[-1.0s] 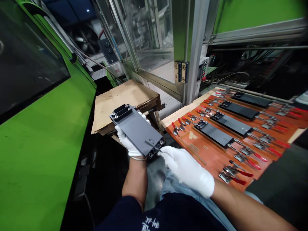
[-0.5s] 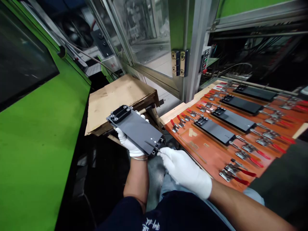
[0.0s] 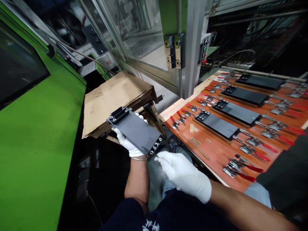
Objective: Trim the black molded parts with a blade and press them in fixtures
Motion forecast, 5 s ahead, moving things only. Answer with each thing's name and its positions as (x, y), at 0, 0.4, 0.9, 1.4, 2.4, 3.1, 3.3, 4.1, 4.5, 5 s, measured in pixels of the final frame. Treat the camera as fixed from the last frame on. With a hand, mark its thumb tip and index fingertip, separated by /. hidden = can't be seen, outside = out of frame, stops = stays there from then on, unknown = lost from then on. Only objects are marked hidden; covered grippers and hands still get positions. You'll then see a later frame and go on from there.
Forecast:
black molded plastic part: (136, 131) (141, 132) (146, 138) (153, 141) (157, 140) (161, 140) (162, 140) (159, 140) (158, 140) (155, 140)
thin metal trimming blade: (153, 155) (152, 159) (165, 150) (166, 152) (169, 153) (167, 156) (168, 157) (161, 150) (159, 150) (165, 157)
left hand: (114, 129)/(130, 113) (120, 127)/(136, 114) (134, 131)/(149, 123) (141, 131)/(157, 129) (145, 130)/(161, 129) (149, 129)/(166, 129) (150, 130)/(165, 129) (148, 131)/(161, 131) (147, 131)/(160, 132) (143, 130)/(156, 129)
right hand: (161, 159)/(158, 166) (162, 163)/(156, 165) (180, 151)/(168, 150) (181, 154)/(170, 155) (183, 154)/(174, 157) (183, 155)/(172, 157) (183, 156)/(172, 157) (175, 154)/(165, 155) (173, 155)/(164, 157) (178, 158)/(172, 162)

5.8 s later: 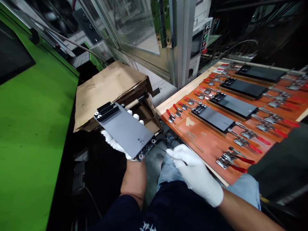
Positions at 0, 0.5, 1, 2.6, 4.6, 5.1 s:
black molded plastic part: (125, 130) (112, 135) (109, 136) (132, 132) (157, 143) (155, 142)
thin metal trimming blade: (161, 149) (163, 112) (157, 101) hidden (165, 147) (159, 157)
left hand: (100, 128)/(121, 110) (91, 135)/(105, 119) (88, 138)/(102, 121) (118, 129)/(133, 120) (144, 132)/(165, 135) unknown
right hand: (175, 154)/(169, 159) (166, 119)/(163, 117) (156, 104)/(156, 104) unknown

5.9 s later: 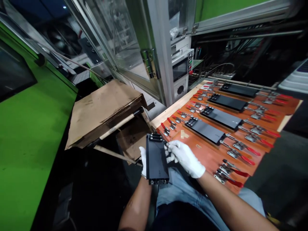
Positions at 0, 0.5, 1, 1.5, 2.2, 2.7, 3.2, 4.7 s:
black molded plastic part: (156, 159) (160, 160) (161, 161) (143, 146) (144, 143) (144, 141) (145, 143) (154, 141)
thin metal trimming blade: (165, 141) (164, 136) (161, 143) (166, 154) (159, 162) (157, 171) (166, 162) (169, 168)
left hand: (143, 147)/(164, 146) (155, 151)/(162, 156) (157, 152)/(162, 157) (129, 138)/(143, 130) (127, 135)/(144, 126) (128, 135)/(142, 125) (132, 133)/(150, 128) (151, 130)/(155, 134)
right hand: (169, 145)/(168, 147) (163, 145)/(161, 147) (162, 146)/(161, 149) (173, 161)/(173, 169) (168, 169)/(167, 179) (164, 174)/(164, 186) (185, 161)/(173, 160) (179, 175)/(172, 177)

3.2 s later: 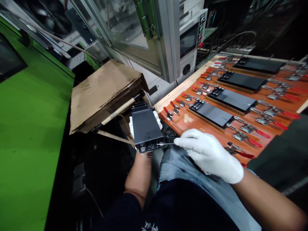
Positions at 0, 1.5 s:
black molded plastic part: (146, 126) (155, 124)
thin metal trimming blade: (167, 144) (170, 151)
left hand: (132, 117)/(151, 112) (151, 113)/(156, 118)
right hand: (187, 144)/(174, 143) (180, 156)/(173, 158)

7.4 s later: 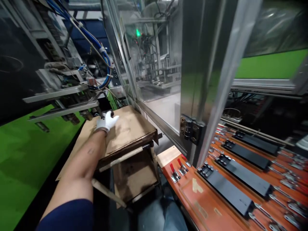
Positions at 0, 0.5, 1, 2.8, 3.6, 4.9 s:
black molded plastic part: (107, 115) (125, 126) (164, 150) hidden hidden hidden

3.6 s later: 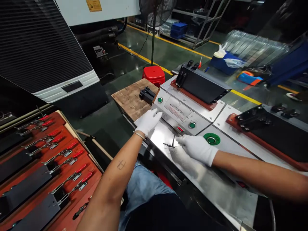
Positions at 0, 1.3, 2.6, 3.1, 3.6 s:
thin metal trimming blade: (174, 140) (201, 35) (178, 40) (164, 93) (153, 134)
left hand: (161, 113)/(161, 114) (130, 179)/(130, 171) (129, 178)/(129, 171) (130, 182)/(131, 174) (130, 179)/(132, 171)
right hand: (182, 141)/(179, 141) (201, 44)/(196, 55) (181, 53)/(185, 52) unknown

